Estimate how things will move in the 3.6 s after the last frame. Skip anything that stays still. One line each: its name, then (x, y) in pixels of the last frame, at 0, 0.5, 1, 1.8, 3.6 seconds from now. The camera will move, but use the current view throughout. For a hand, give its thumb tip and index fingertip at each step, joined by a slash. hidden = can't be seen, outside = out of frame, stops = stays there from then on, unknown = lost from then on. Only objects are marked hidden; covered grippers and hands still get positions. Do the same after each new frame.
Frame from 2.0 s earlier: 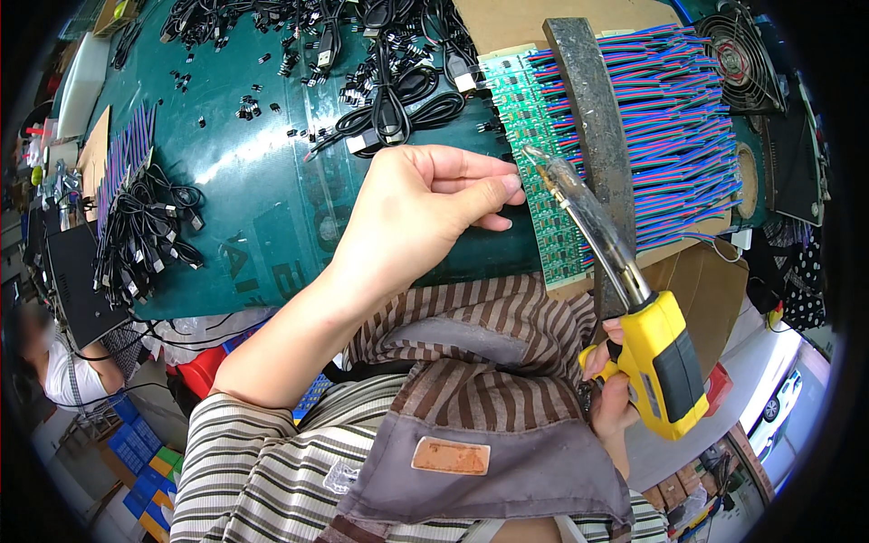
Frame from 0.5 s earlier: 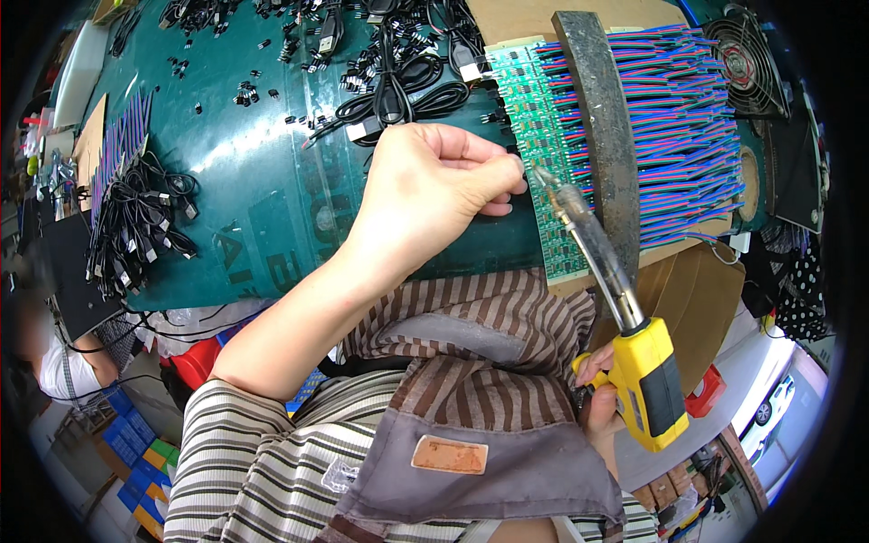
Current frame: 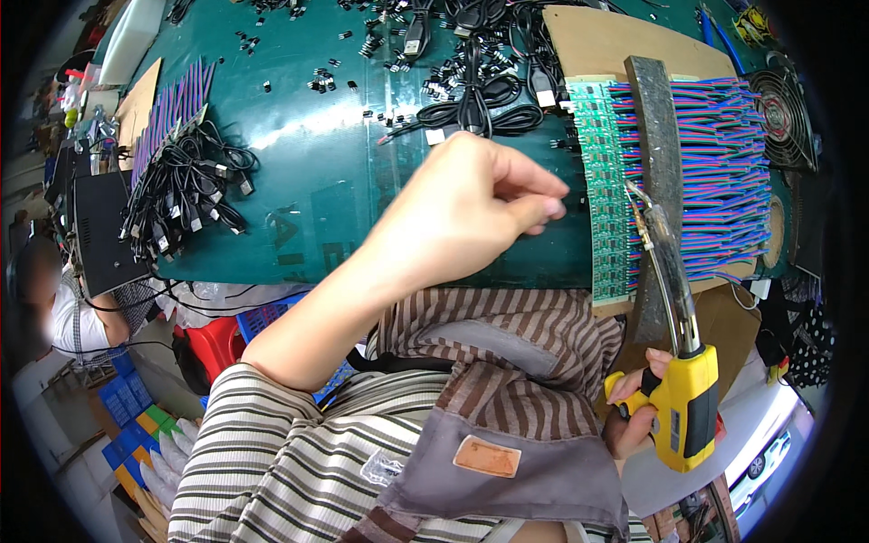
yellow soldering gun: (688, 373) (690, 374) (697, 375) (687, 376) (652, 383)
small black pin connector: hidden (371, 120) (446, 145) (579, 207) (581, 205)
left hand: (542, 198)/(546, 186) (355, 118)/(347, 111) (567, 181)/(579, 162) (564, 211)/(560, 203) (566, 202)/(559, 204)
right hand: (645, 415)/(657, 358) (649, 410)/(659, 353) (655, 413)/(662, 354) (646, 416)/(652, 359) (612, 407)/(610, 393)

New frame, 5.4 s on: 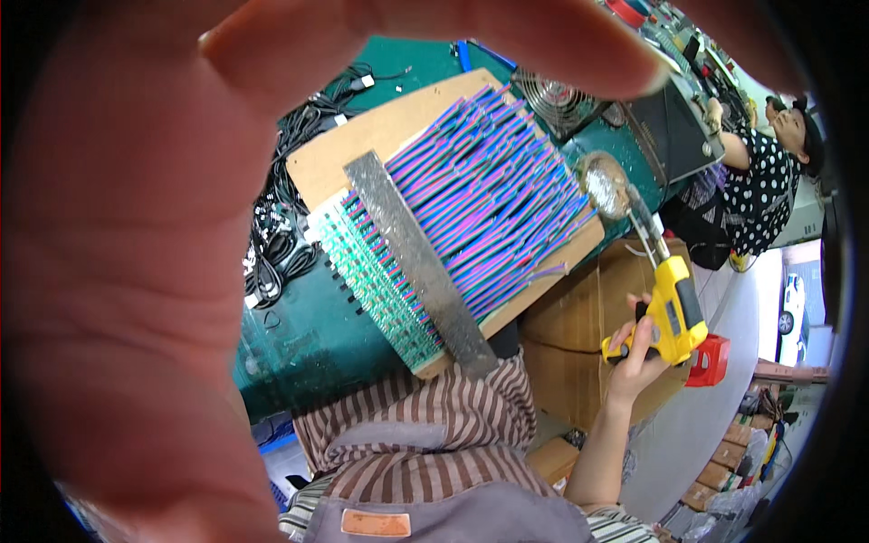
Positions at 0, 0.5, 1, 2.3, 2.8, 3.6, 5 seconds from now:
yellow soldering gun: (672, 288) (679, 301) (681, 288) (612, 360) (561, 387) (559, 406) (566, 412)
right hand: (646, 321)/(655, 298) (649, 338)/(655, 313) (653, 323)/(651, 294) (581, 417)/(564, 362) (533, 448)/(524, 389) (520, 441)/(525, 423) (520, 447)/(528, 423)

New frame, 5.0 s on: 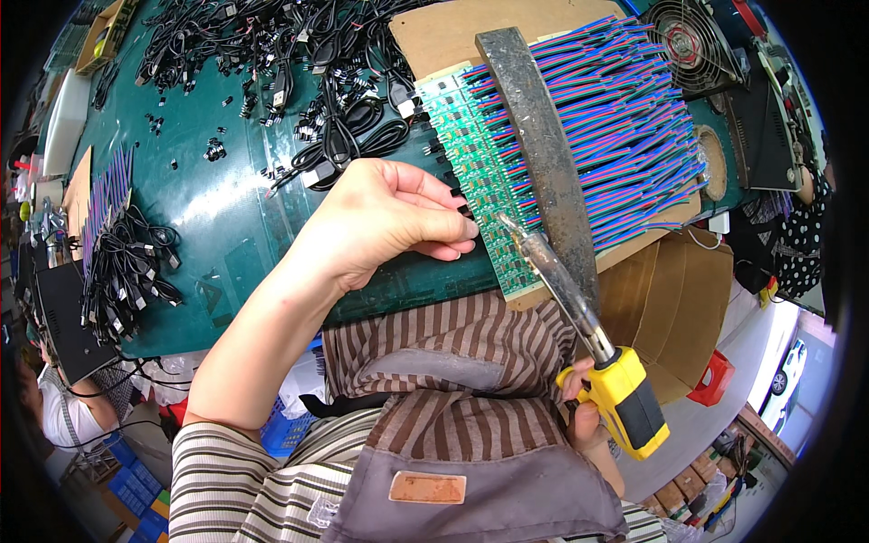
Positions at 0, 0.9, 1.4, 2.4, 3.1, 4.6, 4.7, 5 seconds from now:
yellow soldering gun: (615, 376) (607, 374) (615, 371) (751, 351) (716, 337) (610, 391) (611, 391) (619, 387)
small black pin connector: hidden hidden hidden hidden (519, 257) (484, 246) (484, 246) (481, 236)
left hand: (468, 218)/(455, 207) (470, 223)/(463, 231) (473, 221)/(462, 229) (246, 188)/(243, 175) (480, 262)/(503, 250) (477, 242)/(465, 249) (476, 242)/(465, 249) (473, 236)/(463, 242)
right hand: (565, 403)/(573, 378) (561, 404)/(570, 378) (574, 394)/(571, 378) (720, 361)/(721, 324) (681, 370)/(683, 320) (567, 420)/(572, 396) (570, 420)/(572, 396) (589, 413)/(576, 391)

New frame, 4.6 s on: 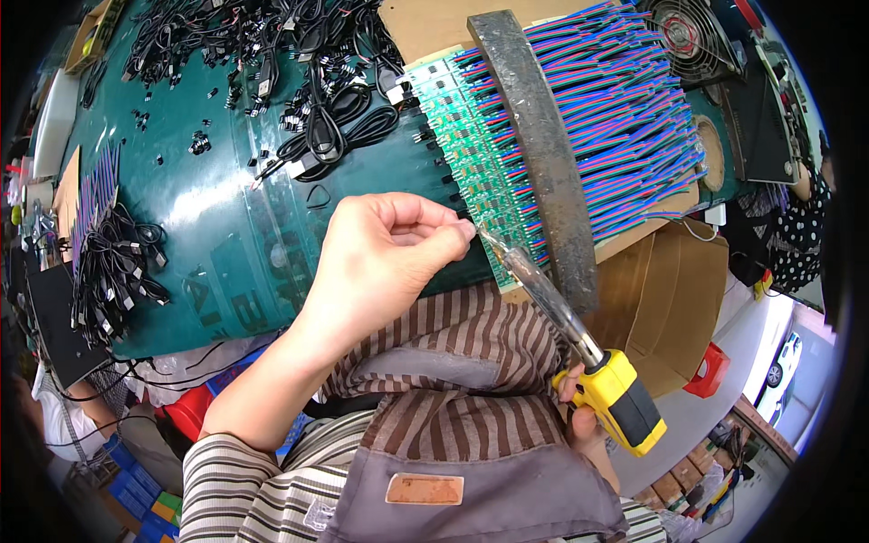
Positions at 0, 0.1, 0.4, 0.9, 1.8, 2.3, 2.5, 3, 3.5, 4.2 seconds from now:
yellow soldering gun: (608, 377) (609, 377) (618, 373) (640, 365) (621, 366) (621, 363) (621, 361) (622, 359) (630, 362) (622, 360)
small black pin connector: hidden hidden hidden hidden (465, 265) (481, 255) (485, 257) (496, 257) (459, 251) (475, 243)
left hand: (469, 224)/(457, 231) (469, 224)/(457, 231) (465, 217)/(455, 224) (289, 175)/(283, 168) (452, 253)/(462, 250) (469, 247)/(478, 245) (473, 254)/(479, 248) (484, 263)/(474, 248) (454, 251)/(459, 238) (464, 244)/(464, 233)
right hand: (565, 407)/(569, 383) (569, 407)/(570, 383) (588, 400)/(574, 378) (604, 414)/(606, 348) (584, 403)/(573, 374) (586, 398)/(576, 365) (580, 397)/(581, 354) (584, 396)/(583, 354) (595, 399)/(582, 361) (595, 392)/(576, 369)

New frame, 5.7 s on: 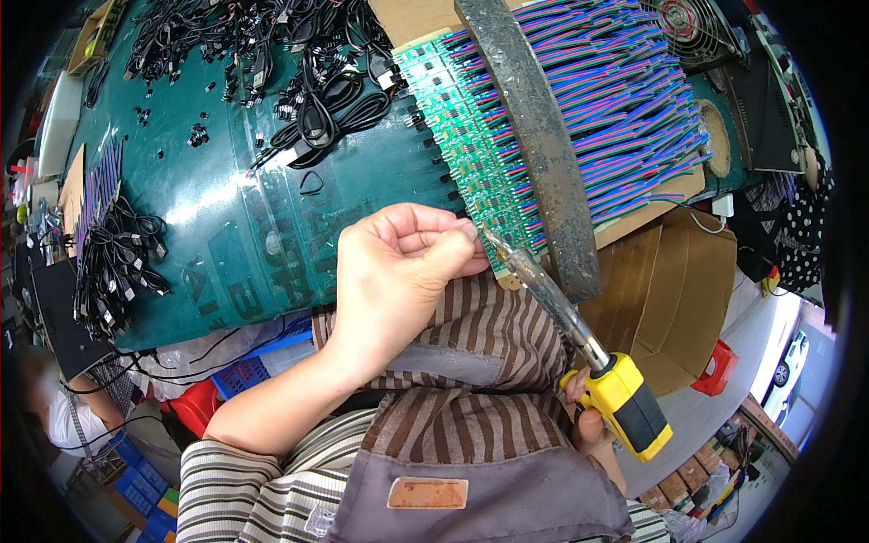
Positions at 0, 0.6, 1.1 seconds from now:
yellow soldering gun: (614, 381) (650, 371) (685, 358)
left hand: (467, 226)/(463, 228) (435, 239)/(435, 231) (229, 133)/(222, 134)
right hand: (576, 414)/(582, 381) (613, 417)/(615, 351) (653, 400)/(648, 339)

